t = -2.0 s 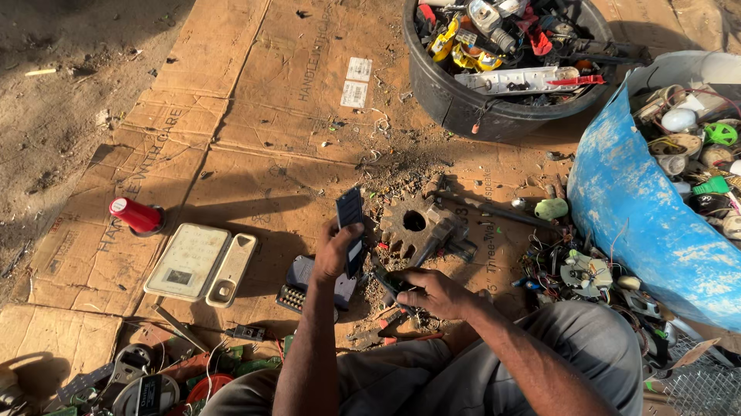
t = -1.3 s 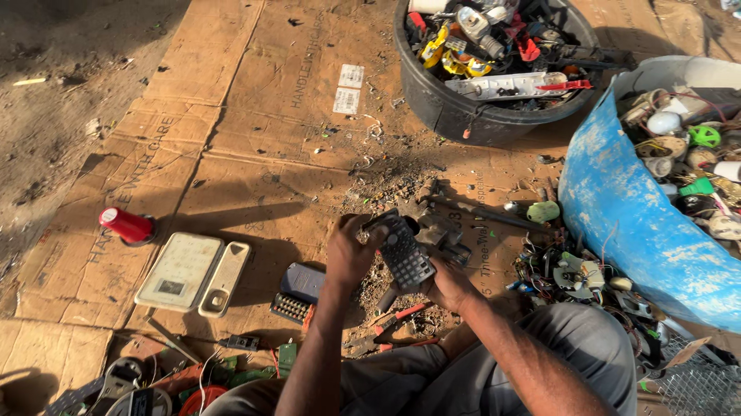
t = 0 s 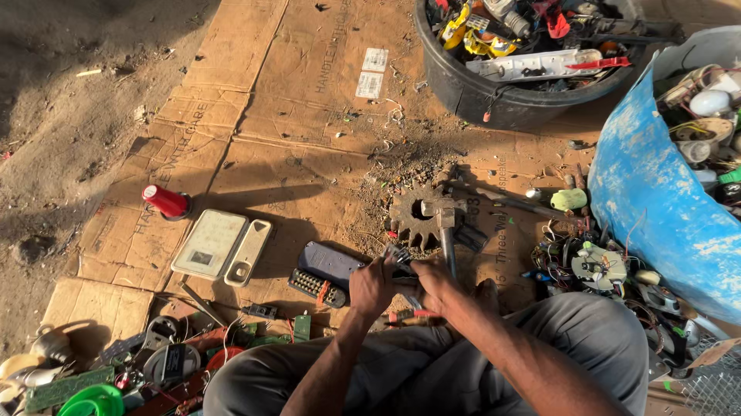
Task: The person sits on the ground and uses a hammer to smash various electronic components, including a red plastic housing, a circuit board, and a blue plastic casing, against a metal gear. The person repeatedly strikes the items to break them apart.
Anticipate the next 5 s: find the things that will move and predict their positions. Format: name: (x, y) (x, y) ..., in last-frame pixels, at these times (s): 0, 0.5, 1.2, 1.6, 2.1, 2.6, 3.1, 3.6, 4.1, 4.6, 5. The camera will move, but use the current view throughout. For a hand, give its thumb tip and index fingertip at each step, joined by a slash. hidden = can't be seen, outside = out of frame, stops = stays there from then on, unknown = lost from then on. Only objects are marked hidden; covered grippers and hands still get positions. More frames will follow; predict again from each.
dark calculator casing: (401, 266) (399, 268) (397, 267) (378, 280) (401, 256) (400, 252) (404, 258) (390, 249) (345, 264) (342, 255) (304, 222)
wide green circuit board: hidden hidden hidden hidden hidden hidden (418, 258) (429, 277) (414, 303) (398, 260) outside
small dark keypad: hidden hidden hidden hidden (339, 242) (438, 209) (554, 170) stops
left hand: (392, 257)/(388, 275) (389, 260)/(389, 279) (383, 255)/(380, 274) (348, 241)/(352, 258) (332, 239)/(330, 243) (378, 253)/(379, 233) (403, 281)/(391, 238) (379, 250)/(373, 226) (336, 233)/(321, 233) (330, 239)/(321, 249) (281, 213)/(285, 224)
right hand: (410, 261)/(403, 266) (401, 264)/(398, 276) (406, 269)/(422, 267) (405, 286)/(409, 279) (425, 252)/(420, 249) (420, 263)/(417, 253) (414, 281)/(417, 242) (417, 268)/(406, 259) (422, 323)/(396, 305) (390, 251)/(389, 244) (350, 249)/(350, 233)

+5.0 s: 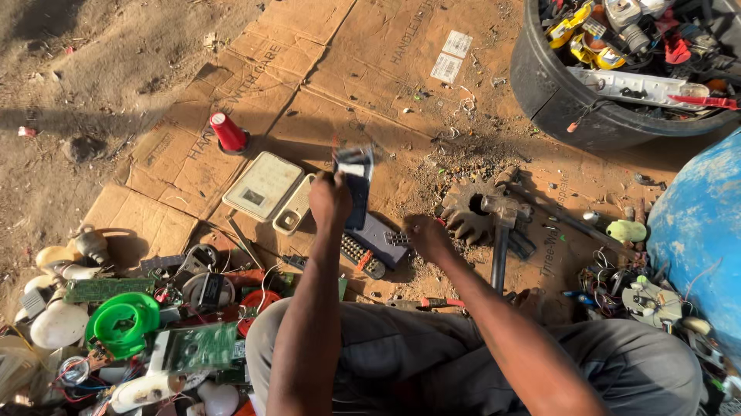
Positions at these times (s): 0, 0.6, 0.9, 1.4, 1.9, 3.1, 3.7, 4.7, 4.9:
dark calculator casing: (353, 187) (430, 243) (578, 101) (668, 80) stops
blue calculator casing: (382, 240) (382, 240) (382, 240) (448, 241) (445, 218) (481, 180) (492, 169) (492, 173) (443, 152)
metal hammer: (501, 237) (501, 237) (501, 237) (501, 237) (501, 237) (499, 243) (532, 208) (606, 205) (493, 221)
left hand: (342, 173)/(340, 185) (414, 211)/(408, 223) (393, 208)/(384, 213) (396, 252)/(402, 236) (388, 220)/(387, 210) (448, 216)/(442, 206) (459, 217)/(454, 211) (460, 219)/(454, 218) (437, 209)/(428, 201)
right hand: (403, 226)/(404, 209) (442, 234)/(455, 225) (589, 128)/(582, 132) outside (644, 335)/(664, 312) (485, 245)/(489, 255) (515, 226)/(529, 228) (562, 221)/(548, 233) (492, 244)/(501, 253)

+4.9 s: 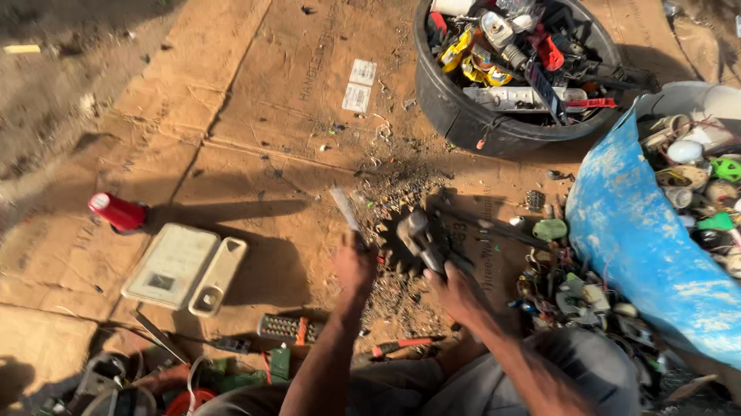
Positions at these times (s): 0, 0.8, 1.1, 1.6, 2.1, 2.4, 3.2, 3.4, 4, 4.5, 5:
blue calculator casing: (346, 214) (396, 222) (410, 226) (411, 223) (410, 221) (383, 221) (410, 247) (421, 241) (397, 235) (392, 238) (389, 242)
metal hammer: (426, 250) (422, 243) (467, 236) (491, 234) (479, 228) (439, 243) (417, 305) (417, 305) (437, 280) (437, 239) (433, 239)
left hand: (370, 246)/(360, 239) (395, 252)/(384, 234) (399, 249)/(394, 247) (397, 249)/(393, 247) (396, 250)/(388, 241) (375, 242)/(373, 246) (386, 238)/(369, 220) (419, 259)/(423, 258) (386, 248)/(382, 249) (395, 244)/(386, 248) (387, 239)/(390, 245)
right hand: (429, 274)/(440, 280) (427, 271)/(441, 275) (459, 275)/(464, 276) (474, 266)/(477, 262) (461, 259)/(468, 262) (437, 271)/(445, 275) (416, 274)/(421, 275) (428, 260)/(426, 260) (420, 286)/(424, 298) (431, 263)/(442, 264) (433, 258)/(450, 246)

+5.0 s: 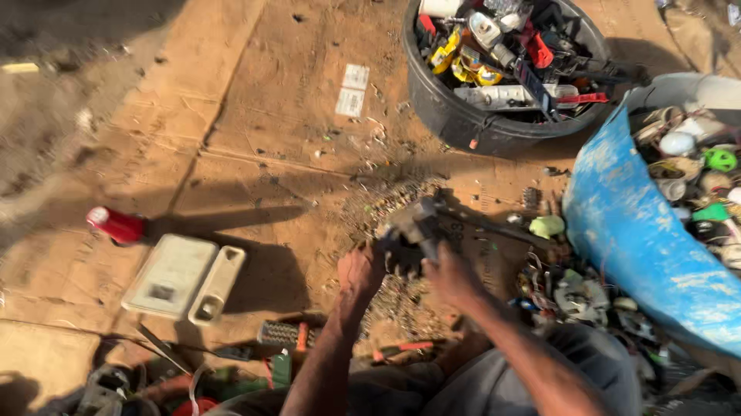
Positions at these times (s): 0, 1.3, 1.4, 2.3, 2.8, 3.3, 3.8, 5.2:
blue calculator casing: (382, 242) (383, 242) (374, 230) (405, 290) (394, 300) (394, 288) (415, 268) (522, 66)
metal hammer: (425, 237) (455, 248) (440, 265) hidden hidden hidden (434, 355) (434, 355)
narrow green circuit board: hidden hidden hidden hidden hidden (358, 314) (371, 281) (221, 278)
silver calculator faceplate: hidden hidden hidden (395, 264) (332, 276) (379, 273) (383, 233) (527, 18)
left hand: (380, 239)/(384, 245) (377, 255)/(367, 244) (370, 251)/(359, 236) (371, 244)/(370, 241) (292, 241)/(293, 242) (366, 238)/(364, 239) (359, 271)/(362, 260) (247, 294)/(236, 263)
right hand: (426, 256)/(442, 243) (442, 269)/(450, 267) (424, 298)/(429, 295) (405, 284)/(398, 291) (414, 332)/(402, 303) (395, 301)/(396, 286) (423, 267)/(434, 246) (561, 70)/(529, 74)

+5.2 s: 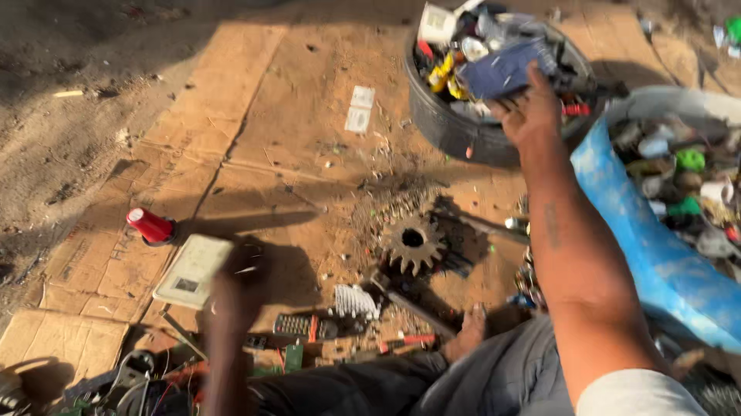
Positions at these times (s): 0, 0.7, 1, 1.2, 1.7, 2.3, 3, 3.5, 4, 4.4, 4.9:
metal hammer: (405, 303) (368, 270) (377, 248) (416, 225) (453, 230) (456, 246) stops
narrow green circuit board: (241, 263) (165, 408) stops
remote with orange band: (304, 326) (304, 326) (304, 326) (304, 326) (304, 326) (304, 326) (304, 326) (319, 315) (277, 328) stops
gray rubber keypad: (355, 302) (361, 294) (326, 257) (327, 258) (329, 261) (327, 253) (309, 236) stops
silver calculator faceplate: (509, 28) (546, 55) stops
left hand: (264, 273)/(255, 246) (344, 281)/(346, 275) (315, 253)/(316, 261) (306, 250)/(312, 259) (312, 261)/(313, 262) (319, 263)/(320, 266) (304, 248)/(307, 252) stops
right hand: (537, 70)/(512, 76) (391, 294)/(398, 291) (414, 265)/(419, 260) (439, 241)/(448, 235) (446, 246)/(465, 232) (365, 287)/(386, 262) (349, 329)/(341, 292) (348, 330)/(337, 299) (324, 329)/(313, 306) (370, 316)/(355, 309) (331, 307)/(323, 284)

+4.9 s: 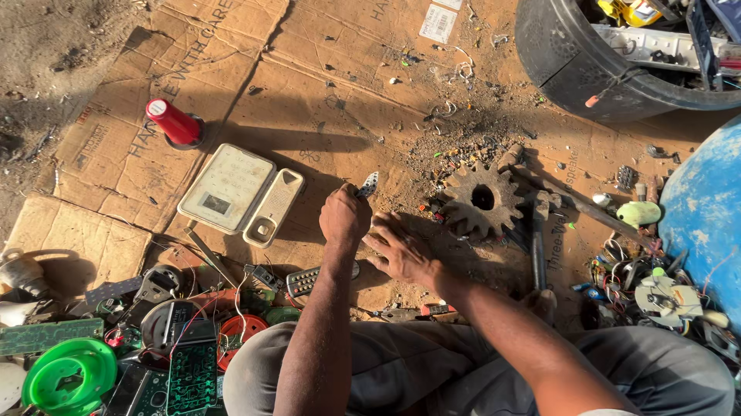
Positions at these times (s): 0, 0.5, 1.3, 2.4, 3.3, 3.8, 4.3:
gray rubber keypad: (368, 185) (368, 182) (372, 182) (373, 182) (375, 187) (401, 193) (552, 92)
left hand: (357, 194)/(356, 193) (359, 194)/(358, 194) (363, 193)/(360, 193) (365, 190)/(364, 191) (367, 196)/(365, 196) (391, 202)/(391, 200) (376, 234)/(369, 222)
right hand: (370, 261)/(365, 234) (392, 257)/(388, 251) (433, 203)/(432, 194) (394, 237)/(417, 212) (400, 247)/(402, 242) (571, 20)/outside (550, 121)/(559, 110)

